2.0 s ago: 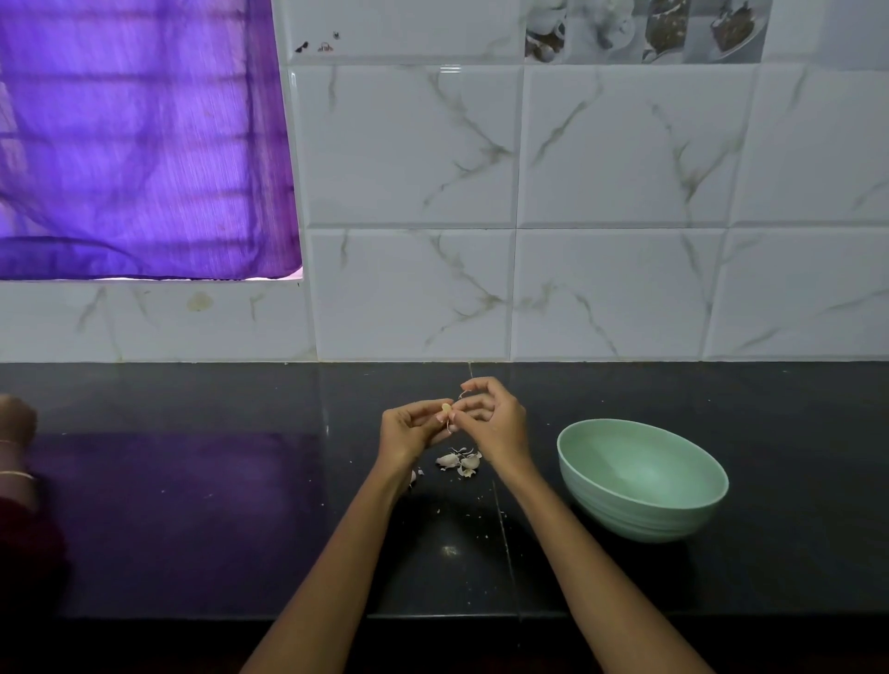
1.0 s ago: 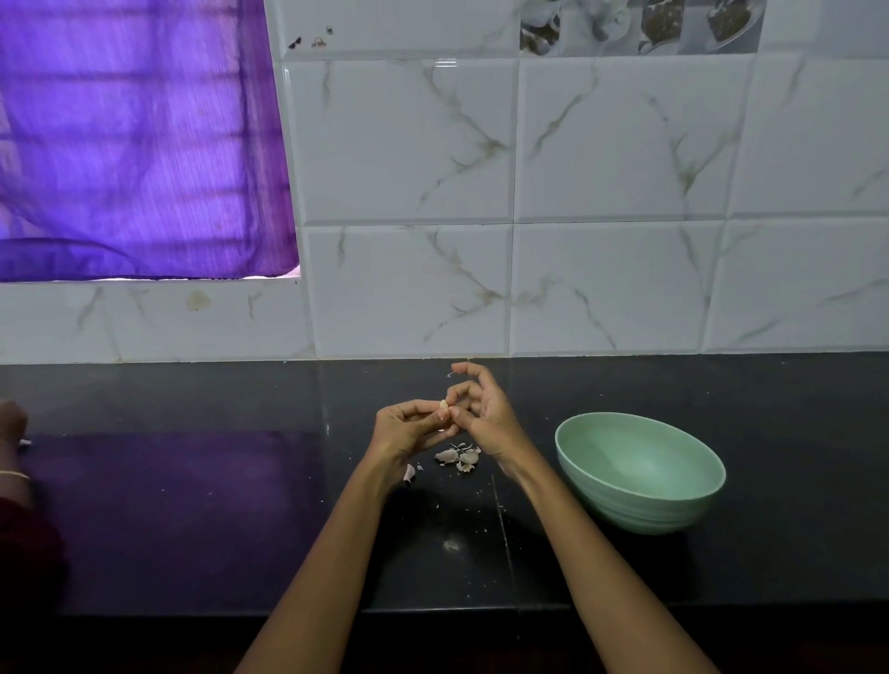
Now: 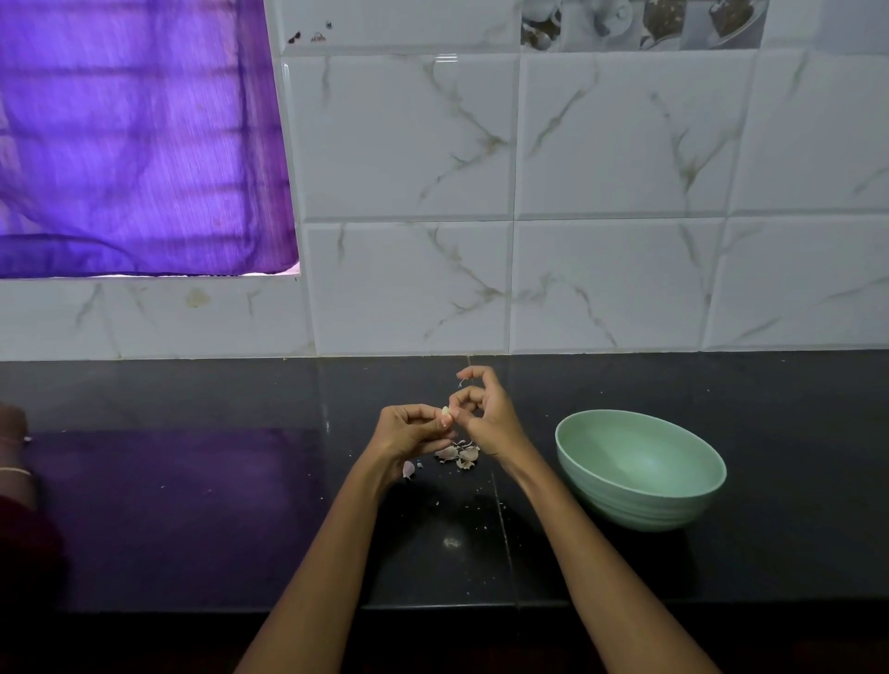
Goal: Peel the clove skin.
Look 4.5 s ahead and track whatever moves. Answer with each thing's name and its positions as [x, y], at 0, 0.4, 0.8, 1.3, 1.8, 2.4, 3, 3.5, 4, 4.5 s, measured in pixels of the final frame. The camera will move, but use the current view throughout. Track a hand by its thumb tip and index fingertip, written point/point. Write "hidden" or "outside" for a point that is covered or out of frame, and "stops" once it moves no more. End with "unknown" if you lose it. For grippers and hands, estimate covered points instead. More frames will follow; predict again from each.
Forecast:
left hand: [451, 421]/[453, 420] [442, 408]/[451, 407] [434, 406]/[446, 397] [437, 408]/[444, 401] [445, 414]/[449, 411] [435, 413]/[442, 405] [442, 420]/[446, 410] [441, 412]/[444, 405] [444, 422]/[449, 407] [442, 410]/[449, 398]
right hand: [449, 411]/[457, 379] [457, 405]/[460, 385] [455, 405]/[461, 405] [442, 412]/[445, 414] [460, 413]/[460, 421] [470, 402]/[463, 393] [454, 418]/[447, 410] [458, 415]/[489, 355] [461, 406]/[454, 410] [457, 409]/[455, 404]

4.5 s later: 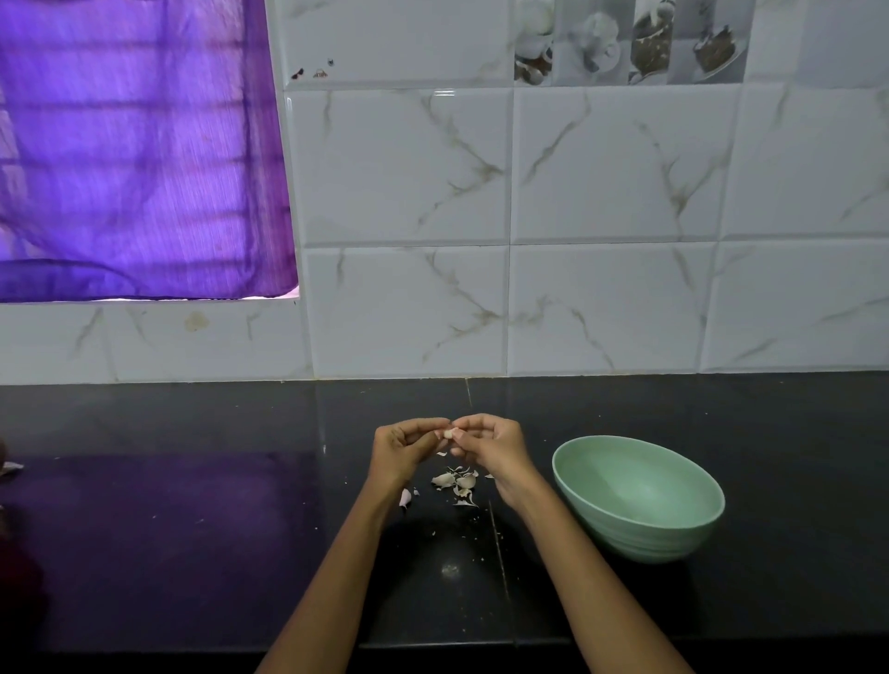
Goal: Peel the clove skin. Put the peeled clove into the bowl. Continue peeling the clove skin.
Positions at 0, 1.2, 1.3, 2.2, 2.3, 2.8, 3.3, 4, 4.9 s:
small garlic clove: [450, 434] [592, 423] hidden hidden hidden hidden hidden hidden hidden
plump garlic clove: [465, 481] [465, 481] [465, 481] [465, 481] [465, 481] [455, 450] [455, 430] [461, 428] [434, 473]
mint green bowl: [638, 496] [605, 469] [595, 461] [597, 449] stops
left hand: [439, 436]/[446, 424] [542, 472]/[554, 466] [537, 467]/[542, 458] [419, 431]/[423, 422] [411, 453]/[418, 436] [451, 447]/[453, 446] [443, 432]/[449, 432] [435, 443]/[440, 439] [403, 444]/[418, 436]
right hand: [453, 436]/[452, 431] [600, 418]/[594, 423] [608, 437]/[613, 456] [454, 432]/[441, 423] [471, 461]/[445, 449] [461, 450]/[457, 450] [454, 435]/[459, 428] [459, 430]/[463, 425] [431, 470]/[426, 465]

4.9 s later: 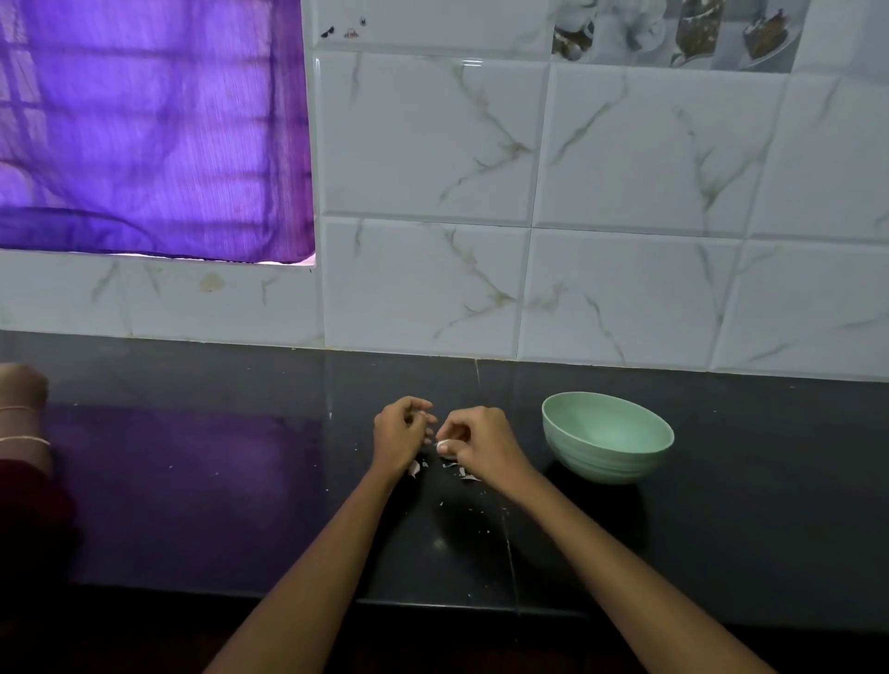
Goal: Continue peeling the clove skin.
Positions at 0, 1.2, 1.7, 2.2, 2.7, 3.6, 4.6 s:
plump garlic clove: [444, 446] [444, 385] [444, 398] [447, 404] [423, 390] [436, 402] [446, 407]
left hand: [413, 417]/[429, 410] [440, 387]/[453, 381] [442, 399]/[449, 398] [448, 404]/[452, 399] [422, 394]/[432, 392] [435, 405]/[448, 394] [448, 413]/[450, 409]
right hand: [442, 443]/[437, 438] [444, 389]/[448, 388] [454, 394]/[450, 388] [450, 404]/[453, 405] [439, 424]/[442, 424] [472, 405]/[458, 393] [449, 406]/[448, 406]

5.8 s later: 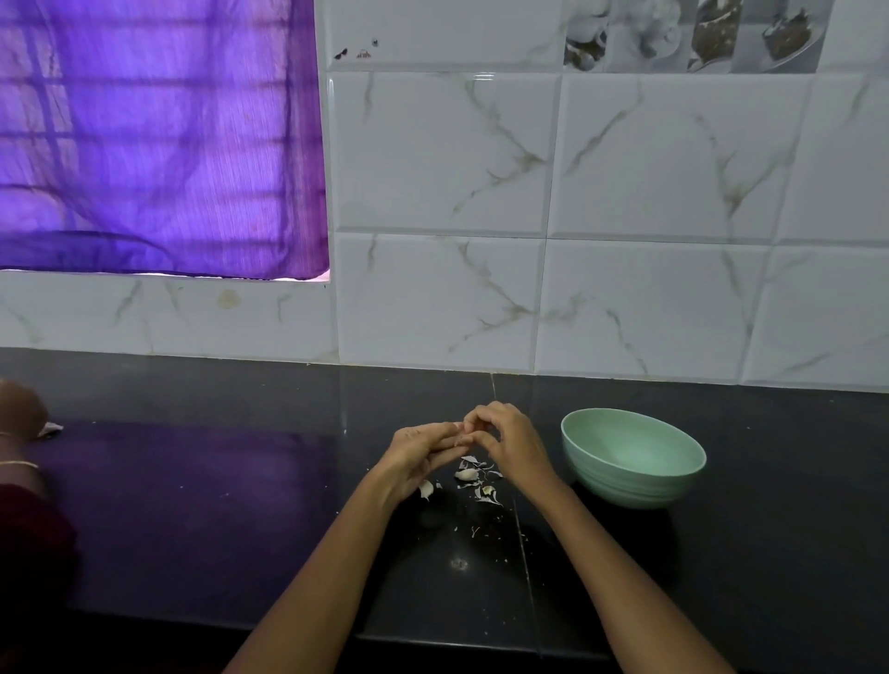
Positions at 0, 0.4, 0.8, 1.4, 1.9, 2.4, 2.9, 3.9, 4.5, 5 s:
plump garlic clove: [465, 432] [446, 428] [447, 427] [461, 430] [460, 433] [457, 429] [462, 425] [446, 420] [462, 434] [467, 430]
left hand: [460, 427]/[469, 430] [439, 418]/[452, 425] [441, 418]/[455, 422] [465, 437]/[463, 431] [463, 440]/[464, 430] [458, 430]/[464, 425] [461, 431]/[467, 421] [454, 426]/[451, 417] [468, 439]/[465, 439] [469, 438]/[472, 430]
right hand: [466, 435]/[464, 434] [470, 428]/[472, 429] [481, 418]/[471, 417] [466, 427]/[459, 431] [462, 429]/[462, 437] [460, 424]/[465, 426] [469, 421]/[465, 428] [494, 432]/[473, 425] [470, 429]/[466, 439] [473, 416]/[477, 420]

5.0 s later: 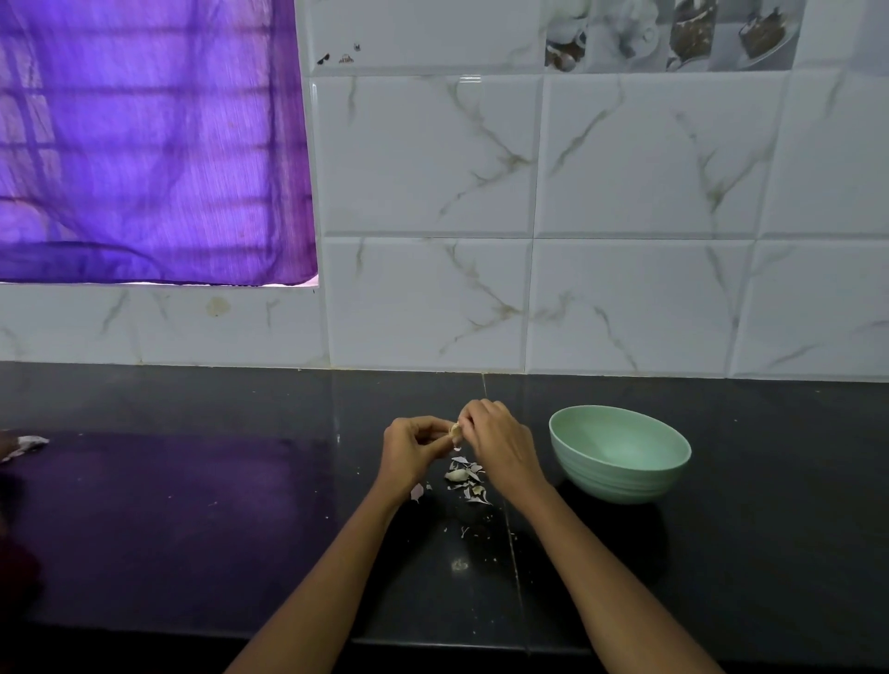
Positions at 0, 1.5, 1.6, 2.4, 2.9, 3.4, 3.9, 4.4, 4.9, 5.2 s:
plump garlic clove: [456, 431] [454, 432] [453, 433] [451, 428] [448, 428] [452, 430] [452, 430] [467, 413] [462, 420] [460, 423]
left hand: [459, 439]/[461, 431] [452, 434]/[462, 429] [453, 435]/[463, 429] [452, 431]/[463, 422] [448, 426]/[453, 426] [455, 429]/[456, 424] [449, 429]/[452, 430] [445, 428]/[450, 433] [451, 417]/[458, 418] [454, 430]/[462, 436]
right hand: [461, 416]/[466, 421] [462, 426]/[458, 426] [462, 426]/[461, 427] [464, 418]/[465, 423] [451, 436]/[445, 420] [452, 429]/[452, 427] [454, 432]/[450, 424] [471, 418]/[466, 409] [463, 420]/[458, 410] [457, 422]/[455, 416]

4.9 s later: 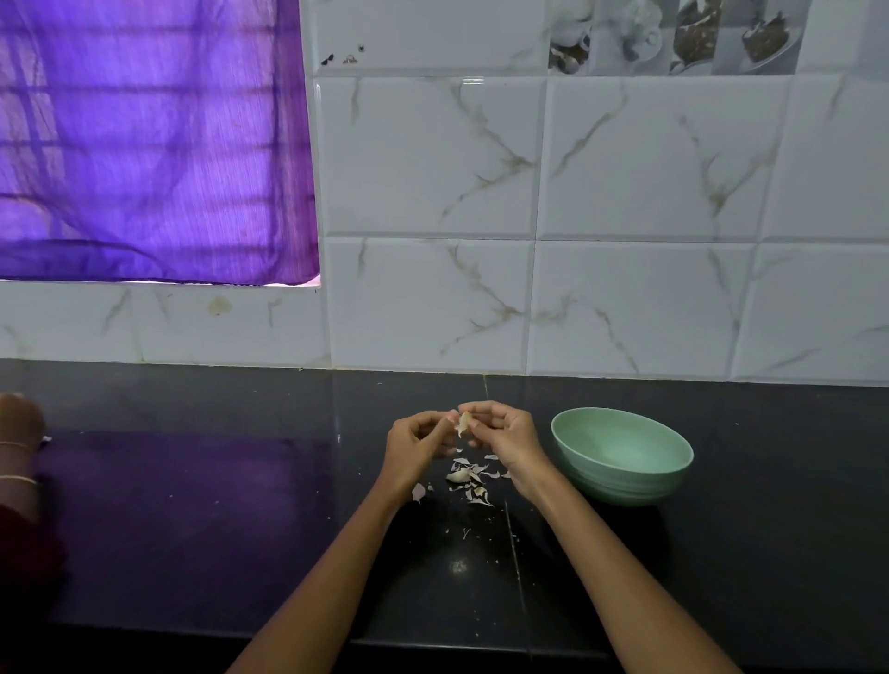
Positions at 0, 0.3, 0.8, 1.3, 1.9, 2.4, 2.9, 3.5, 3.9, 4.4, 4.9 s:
plump garlic clove: [464, 421] [462, 424] [467, 419] [481, 412] [461, 423] [462, 426] [450, 421] [455, 430] stops
left hand: [453, 419]/[460, 419] [456, 431]/[463, 438] [459, 429]/[470, 432] [455, 431]/[461, 441] [428, 425]/[431, 451] [459, 433]/[466, 427] [448, 429]/[460, 428] [461, 438]/[460, 435] [456, 436]/[460, 429] [448, 430]/[453, 423] [454, 438]/[454, 421]
right hand: [465, 421]/[459, 411] [458, 424]/[457, 417] [467, 419]/[464, 411] [471, 415]/[460, 418] [462, 425]/[458, 412] [464, 428]/[462, 416] [456, 425]/[451, 412] [458, 427]/[455, 422] [456, 434]/[453, 421] [459, 416]/[459, 422] [460, 431]/[475, 435]

